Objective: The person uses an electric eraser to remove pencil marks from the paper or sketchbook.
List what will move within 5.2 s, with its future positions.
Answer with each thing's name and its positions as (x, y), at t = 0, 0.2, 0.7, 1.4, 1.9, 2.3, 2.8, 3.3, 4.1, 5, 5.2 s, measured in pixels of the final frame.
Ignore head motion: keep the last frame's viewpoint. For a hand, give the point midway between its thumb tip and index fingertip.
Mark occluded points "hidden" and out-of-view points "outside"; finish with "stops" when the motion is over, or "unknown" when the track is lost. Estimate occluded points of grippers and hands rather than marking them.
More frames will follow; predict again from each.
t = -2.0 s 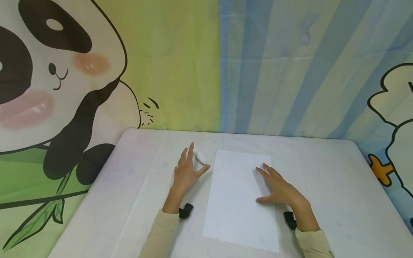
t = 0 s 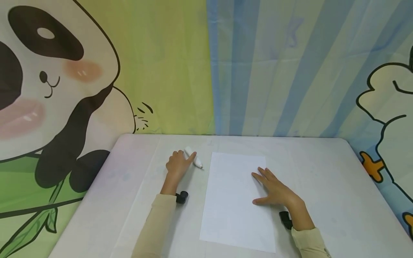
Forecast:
white electric eraser: (194, 158) (194, 158) (195, 159) (193, 158) (192, 158) (192, 159) (194, 151) (196, 147) (199, 153) (202, 157) (202, 156)
left hand: (187, 155) (187, 154) (186, 151) (190, 155) (189, 156) (188, 154) (189, 145) (190, 140) (199, 151) (201, 154) (202, 155)

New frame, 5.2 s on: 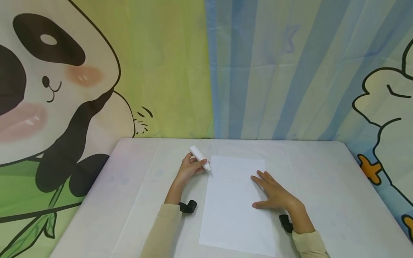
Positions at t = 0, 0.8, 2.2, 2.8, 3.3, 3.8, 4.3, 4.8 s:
white electric eraser: (201, 158) (201, 153) (209, 149) stops
left hand: (201, 158) (201, 153) (209, 148) stops

